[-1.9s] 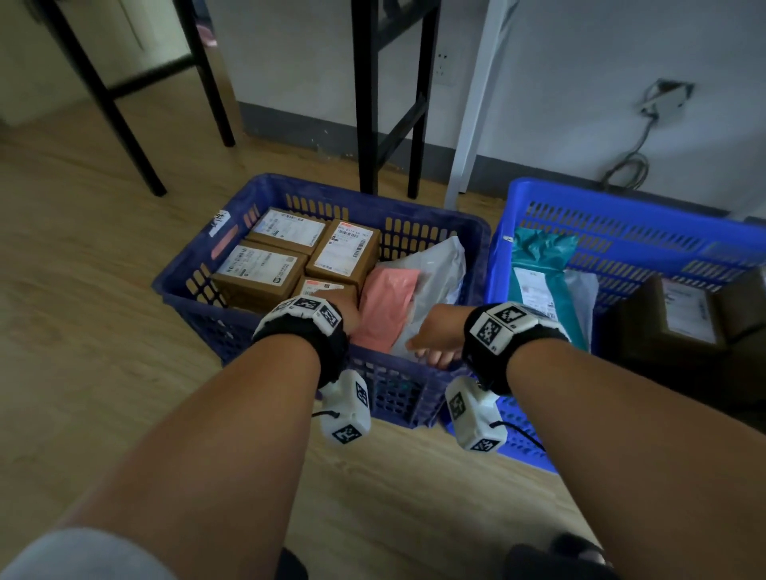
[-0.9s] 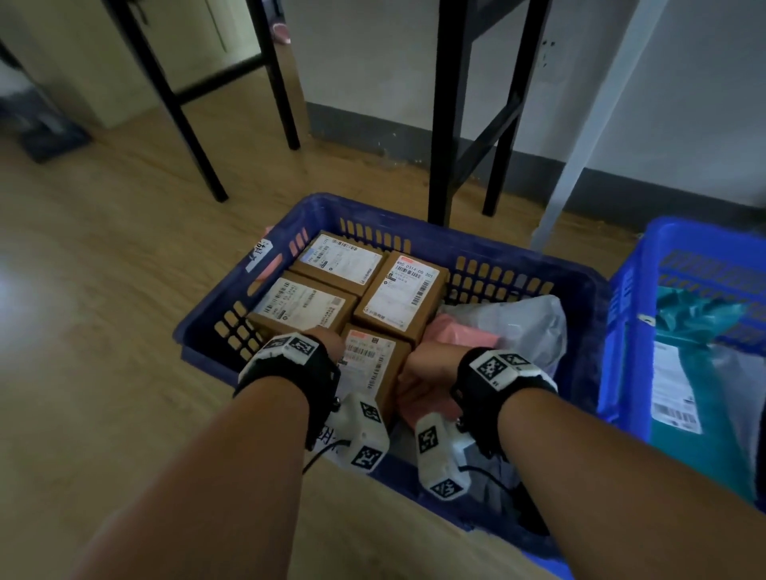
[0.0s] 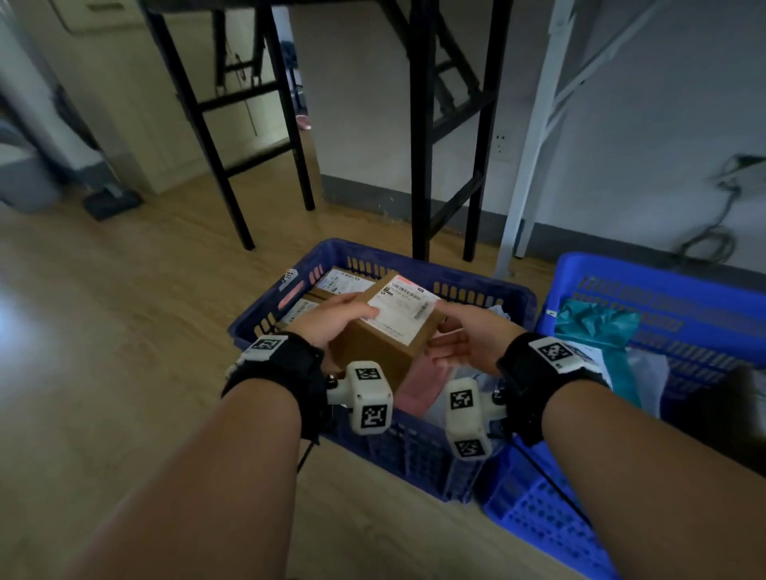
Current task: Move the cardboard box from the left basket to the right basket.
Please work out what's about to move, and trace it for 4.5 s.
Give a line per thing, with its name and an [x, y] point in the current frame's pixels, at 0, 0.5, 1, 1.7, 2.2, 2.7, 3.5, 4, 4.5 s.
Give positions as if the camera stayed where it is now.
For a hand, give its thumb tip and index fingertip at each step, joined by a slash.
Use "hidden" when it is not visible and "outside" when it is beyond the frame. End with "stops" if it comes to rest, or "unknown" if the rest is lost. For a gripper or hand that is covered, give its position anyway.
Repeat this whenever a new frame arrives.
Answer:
brown cardboard box with white label: [389, 325] [418, 300] [445, 300] [449, 319] [459, 319] [583, 324] outside outside outside
left hand: [380, 311]/[376, 306] [397, 295]/[404, 298] [414, 286]/[423, 294] [411, 288]/[417, 290] [419, 288]/[424, 290] [522, 278]/[526, 294] [665, 360]/[669, 367] [762, 472]/[753, 498] outside/[758, 534]
right hand: [431, 304]/[430, 331] [477, 280]/[470, 308] [469, 315]/[467, 295] [477, 305]/[466, 310] [484, 306]/[472, 312] [573, 308]/[563, 308] outside outside outside

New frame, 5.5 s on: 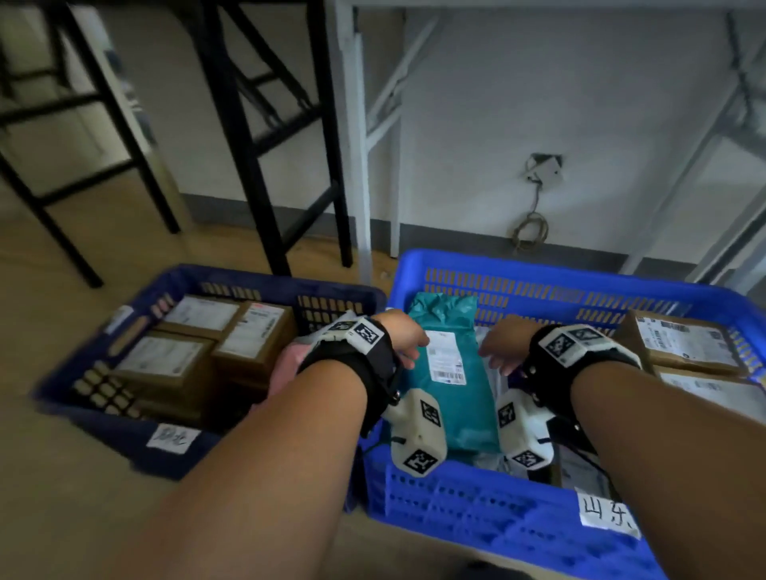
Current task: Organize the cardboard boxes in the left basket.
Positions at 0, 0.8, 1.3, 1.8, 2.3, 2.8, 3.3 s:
brown cardboard box with white label: [254, 336] [254, 336] [254, 336] [254, 336] [258, 336] [260, 318] [232, 302]
left hand: [426, 335]/[422, 344] [207, 350]/[205, 347] [149, 365]/[150, 367] [200, 341]/[210, 339] [218, 335]/[226, 337] [224, 302]/[230, 307] [197, 293]/[208, 303]
right hand: [483, 353]/[484, 351] [285, 337]/[296, 343] [238, 357]/[239, 361] [263, 344]/[266, 341] [266, 349]/[262, 347] [268, 306]/[274, 310] [237, 274]/[247, 283]

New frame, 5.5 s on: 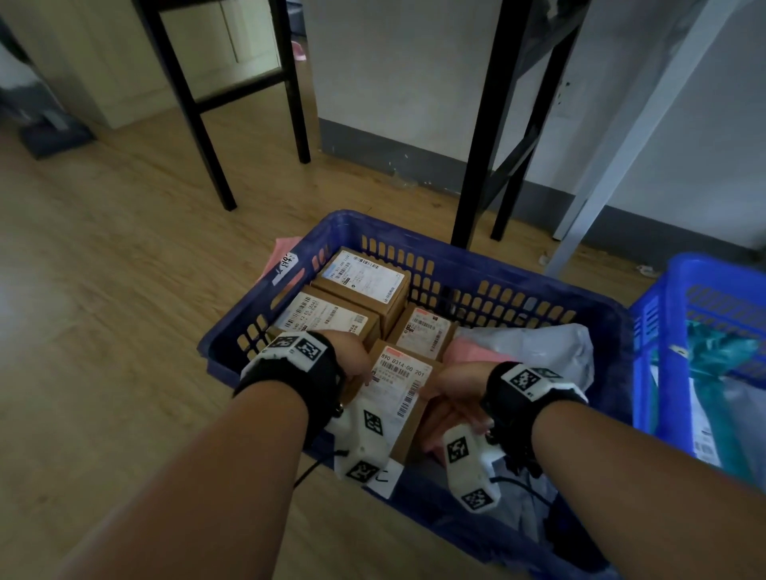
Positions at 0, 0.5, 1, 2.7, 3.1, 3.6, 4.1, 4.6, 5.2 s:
brown cardboard box with white label: [393, 395] [387, 399] [400, 421] stops
brown cardboard box with white label: [423, 335] [423, 335] [423, 335] [437, 339] [446, 332] [445, 311] [449, 311] [440, 334] [434, 331]
left hand: [368, 380]/[355, 379] [362, 385]/[354, 388] [380, 369]/[376, 375] unknown

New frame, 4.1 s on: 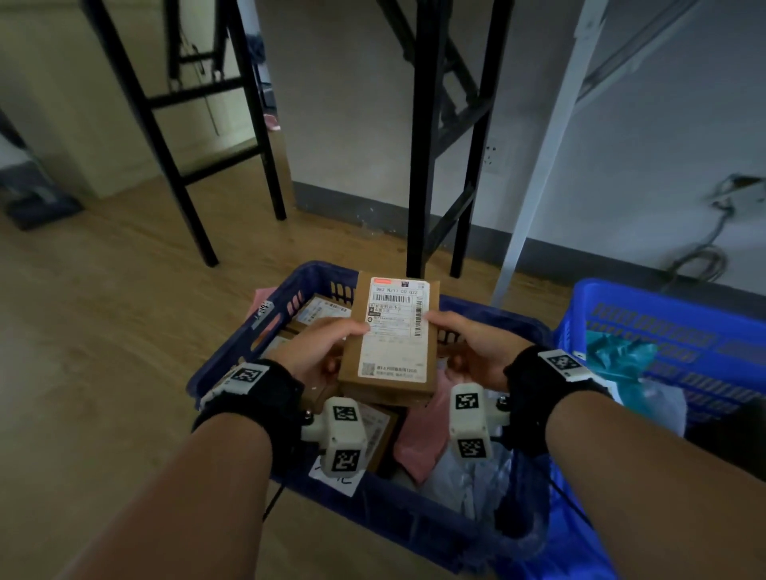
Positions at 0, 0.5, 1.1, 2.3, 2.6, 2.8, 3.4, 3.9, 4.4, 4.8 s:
brown cardboard box with white label: [393, 336] [388, 356] [385, 354] [360, 415] [361, 417] [363, 427] stops
cardboard box with blue-marked label: [290, 354] [290, 354] [290, 354] [290, 354] [290, 354] [290, 354] [291, 358] [293, 364] [289, 349] [308, 313]
left hand: [369, 326]/[378, 334] [367, 351]/[373, 345] [360, 352]/[369, 347] [341, 387]/[344, 389] [335, 391]/[340, 394] [310, 376]/[312, 379] [274, 364]/[270, 369] [271, 374]/[267, 373] [261, 353]/[262, 350] [278, 308]/[282, 318]

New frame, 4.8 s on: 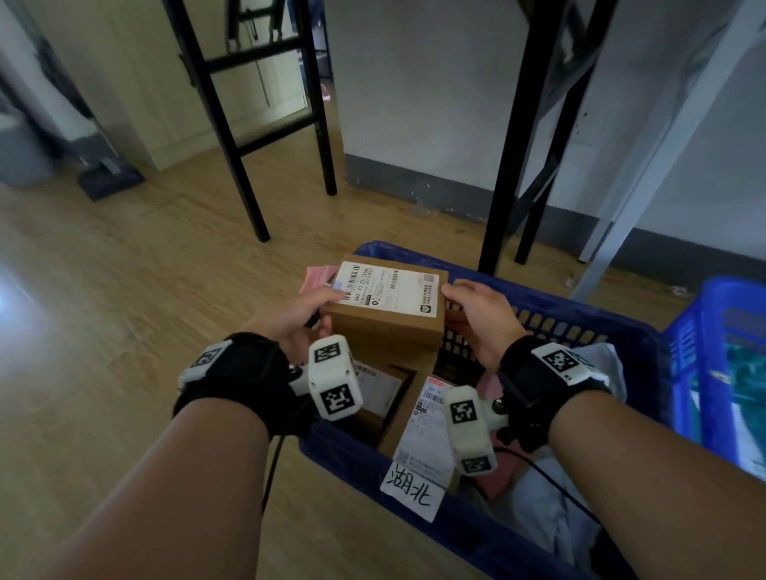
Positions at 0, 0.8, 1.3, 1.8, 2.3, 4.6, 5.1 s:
cardboard box with blue-marked label: [387, 305] [450, 288] [453, 290] [451, 291] [456, 322] hidden hidden
left hand: [346, 294]/[348, 305] [402, 283]/[401, 285] [403, 282]/[401, 284] [404, 284]/[401, 286] [415, 267]/[419, 280] unknown
right hand: [440, 288]/[444, 284] [487, 282]/[476, 295] [489, 283]/[479, 297] [488, 285]/[478, 299] [474, 314]/[460, 329] unknown

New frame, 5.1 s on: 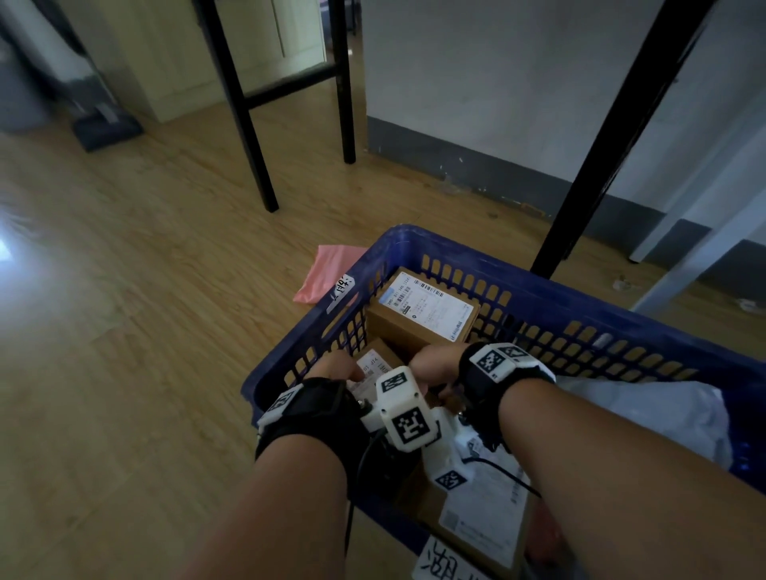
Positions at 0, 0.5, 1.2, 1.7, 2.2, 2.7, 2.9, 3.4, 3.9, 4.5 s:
brown cardboard box with white label: hidden [388, 382] [512, 365] [625, 395] [605, 345] [594, 346] [605, 343] [564, 345] [513, 353] [511, 363]

